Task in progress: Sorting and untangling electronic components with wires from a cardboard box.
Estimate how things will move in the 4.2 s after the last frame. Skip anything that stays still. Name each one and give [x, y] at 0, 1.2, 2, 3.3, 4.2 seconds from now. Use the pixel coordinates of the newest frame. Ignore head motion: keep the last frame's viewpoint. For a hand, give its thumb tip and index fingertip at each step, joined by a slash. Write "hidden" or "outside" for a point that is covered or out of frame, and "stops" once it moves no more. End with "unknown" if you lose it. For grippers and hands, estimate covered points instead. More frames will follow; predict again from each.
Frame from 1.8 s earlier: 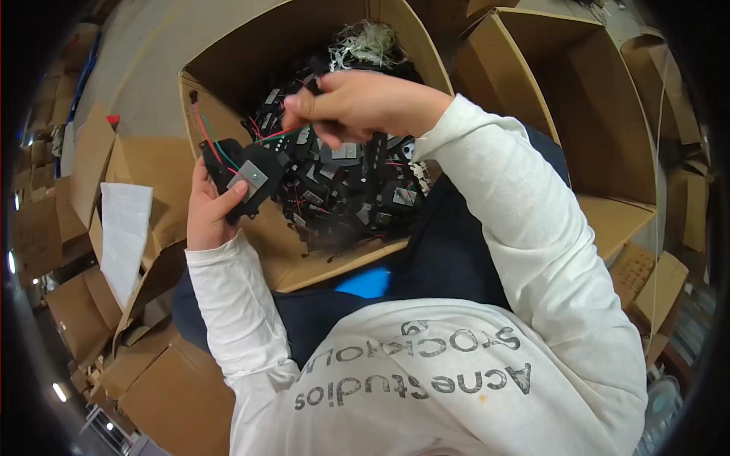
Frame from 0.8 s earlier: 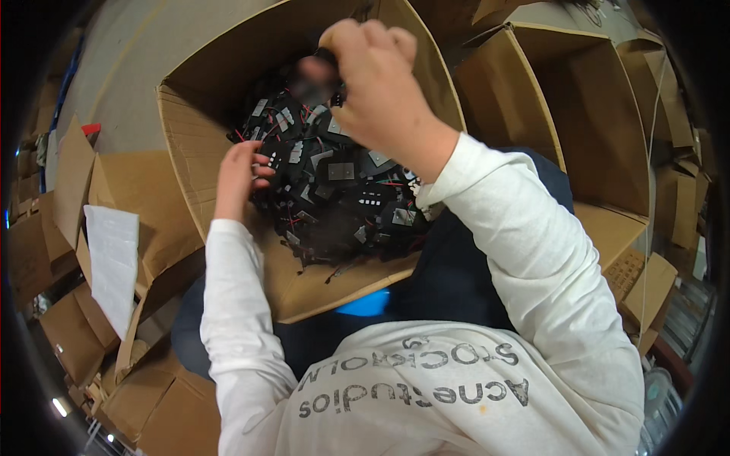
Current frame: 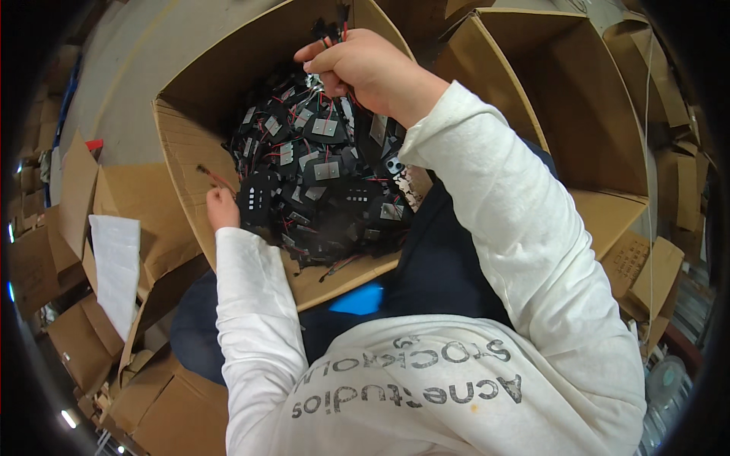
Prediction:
bundle of black wired modules: [359, 114] [305, 102] [294, 108] [301, 121] [281, 153]
black module with red and green wires: hidden [255, 163] [236, 189] hidden hidden
left hand: [225, 188]/[224, 193] [250, 183]/[246, 189] [208, 159]/[207, 168] [270, 183]/[272, 190] [277, 172]/[278, 160]
right hand: [306, 59]/[305, 58] [277, 81]/[297, 96] [278, 127]/[288, 112] [284, 138]/[307, 128] [287, 193]/[286, 170]

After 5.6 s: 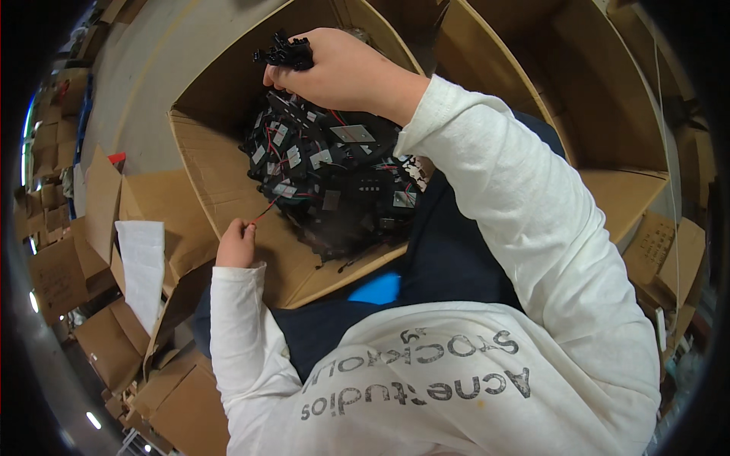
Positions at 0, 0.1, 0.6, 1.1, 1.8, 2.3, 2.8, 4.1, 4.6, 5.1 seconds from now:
bundle of black wired modules: [308, 105] [312, 108] [314, 157] [301, 115] [297, 162] [311, 104] [310, 112] [288, 104] [338, 84] [329, 93]
black module with red and green wires: hidden hidden hidden hidden hidden hidden hidden hidden [317, 117] [275, 171]
left hand: [251, 222]/[249, 224] [250, 216]/[250, 219] [253, 159]/[254, 147] [283, 192]/[282, 192] [256, 154]/[257, 147] [277, 177]/[272, 160] [280, 175]/[273, 175] [258, 120]/[265, 92] [315, 123]/[304, 125] [250, 161]/[255, 163]
right hand: [276, 74]/[280, 76] [275, 81]/[278, 81] [272, 157]/[277, 148] [250, 86]/[264, 91] [251, 154]/[261, 140] [261, 50]/[274, 68] [259, 67]/[270, 70] [290, 124]/[291, 112] [301, 45]/[310, 41] [313, 24]/[325, 2]

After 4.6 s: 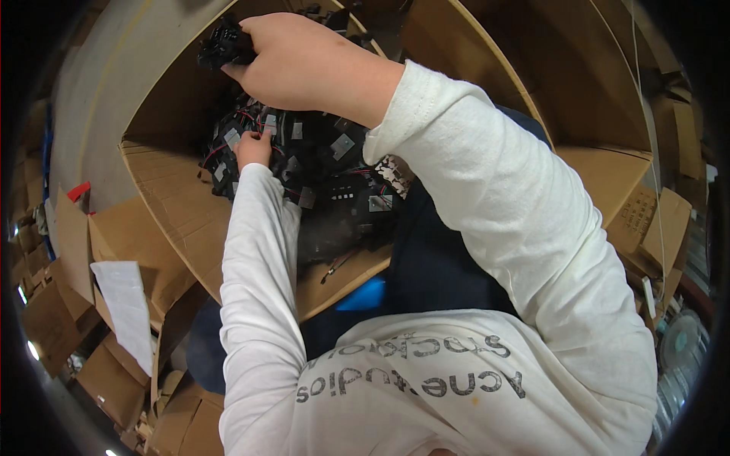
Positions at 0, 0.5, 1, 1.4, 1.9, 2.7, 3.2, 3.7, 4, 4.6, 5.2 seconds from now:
bundle of black wired modules: [285, 108] [275, 127] [252, 171] [265, 159] [296, 143] [274, 219] [285, 126] [277, 147] [278, 155] [232, 248] [222, 335]
black module with red and green wires: [268, 125] [233, 200] [223, 206] hidden hidden hidden hidden hidden hidden hidden hidden
black module with red and green wires: hidden hidden hidden hidden hidden hidden hidden [277, 214] [240, 270] hidden hidden
left hand: [266, 133]/[256, 136] [205, 195]/[211, 195] [199, 191]/[190, 184] [198, 186]/[190, 160] [282, 198]/[277, 192] [190, 211]/[176, 188] [300, 200]/[308, 187] [286, 223]/[285, 214] [214, 262]/[212, 258] [213, 266]/[228, 244] [197, 348]/[169, 333]
right hand: [231, 68]/[243, 58] [241, 42]/[254, 8] [218, 170]/[220, 148] [211, 145]/[215, 124] [202, 46]/[208, 50] [231, 209]/[223, 195] [224, 88]/[224, 76] [215, 110]/[221, 93] [219, 124]/[223, 103] [240, 254]/[212, 254] [201, 322]/[198, 313]

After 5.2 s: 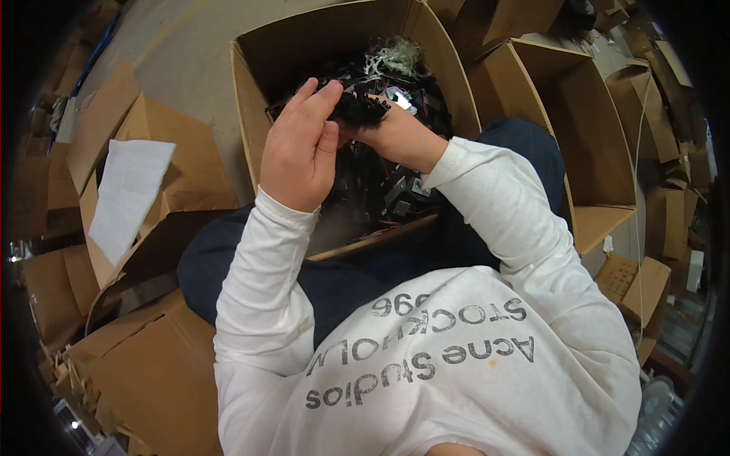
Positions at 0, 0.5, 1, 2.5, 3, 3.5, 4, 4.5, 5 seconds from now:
bundle of black wired modules: [359, 135] [360, 122] [363, 145] [361, 159] [363, 200] [347, 170] [341, 166] [342, 164] [347, 168]
left hand: [336, 124]/[340, 88] [321, 101]/[324, 85] [343, 115]/[333, 95] [353, 150]/[346, 99] [377, 139]/[371, 101] [354, 157]/[363, 138] [360, 154]/[371, 130] [346, 144]/[365, 131] [362, 161]/[369, 132]
right hand: [335, 125]/[330, 123] [339, 105]/[335, 114] [346, 98]/[333, 111] [346, 167]/[337, 151] [371, 181]/[334, 176] [361, 169]/[345, 139] [364, 166]/[350, 139] [360, 164]/[352, 139] [357, 170]/[343, 142]

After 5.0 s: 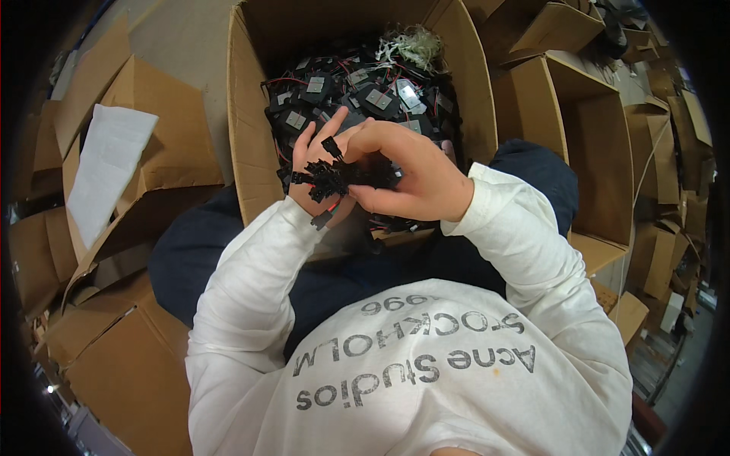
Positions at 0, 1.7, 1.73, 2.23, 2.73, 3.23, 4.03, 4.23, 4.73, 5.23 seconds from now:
bundle of black wired modules: [348, 182] [350, 179] [350, 179] [362, 177] [366, 189] [366, 192] [372, 190] [376, 202] [369, 194] [377, 201]
left hand: [366, 171]/[379, 137] [362, 175]/[375, 139] [362, 175]/[375, 140] [366, 174]/[380, 140] [367, 181]/[382, 148] [367, 173]/[379, 143] [360, 196]/[379, 168] [365, 209]/[388, 178] [355, 221]/[381, 176] [361, 216]/[382, 184]
right hand: [362, 193]/[349, 158] [348, 195]/[354, 172] [348, 194]/[354, 172] [372, 186]/[386, 171] [362, 201]/[357, 180] [360, 203]/[359, 182] [375, 105]/[366, 93] [408, 72]/[414, 69] [419, 79]/[430, 80] [415, 94]/[411, 79]

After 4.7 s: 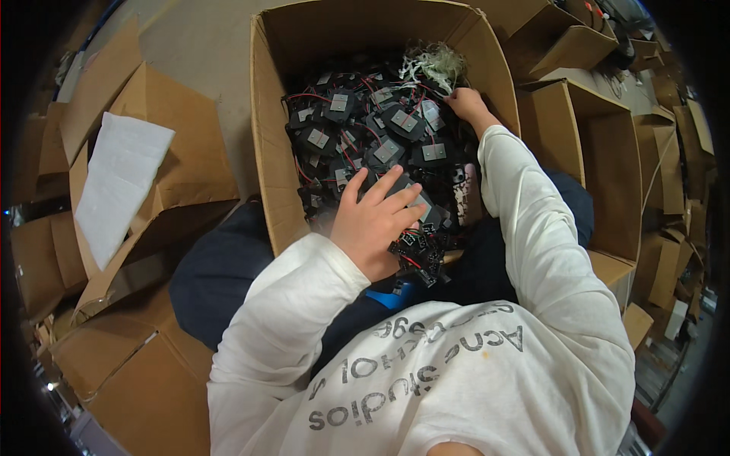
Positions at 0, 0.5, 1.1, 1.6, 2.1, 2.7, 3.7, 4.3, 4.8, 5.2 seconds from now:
bundle of black wired modules: [413, 228] [422, 236] [419, 263] [437, 253] [429, 246] [435, 133] [456, 223] [441, 221] [440, 255] [424, 236]
whitish tying strip: hidden [453, 108] [445, 121] [431, 142] [378, 167] [398, 140] [420, 182] [422, 185] [428, 225] [413, 226]
left hand: [397, 254]/[427, 212] [404, 250]/[428, 220] [429, 252]/[443, 220] [397, 233]/[430, 154] [362, 154]/[375, 159] [367, 165]/[375, 195] [404, 178]/[405, 186] [416, 230]/[412, 226] [425, 264]/[438, 269] [418, 257]/[421, 261]
right hand: [447, 99]/[457, 99] [451, 121]/[446, 103] [425, 245]/[377, 243] [424, 230]/[409, 214] [430, 210]/[406, 192] [445, 104]/[455, 105] [462, 204]/[433, 190] [426, 197]/[425, 169] [442, 211]/[454, 199] [450, 237]/[446, 230]

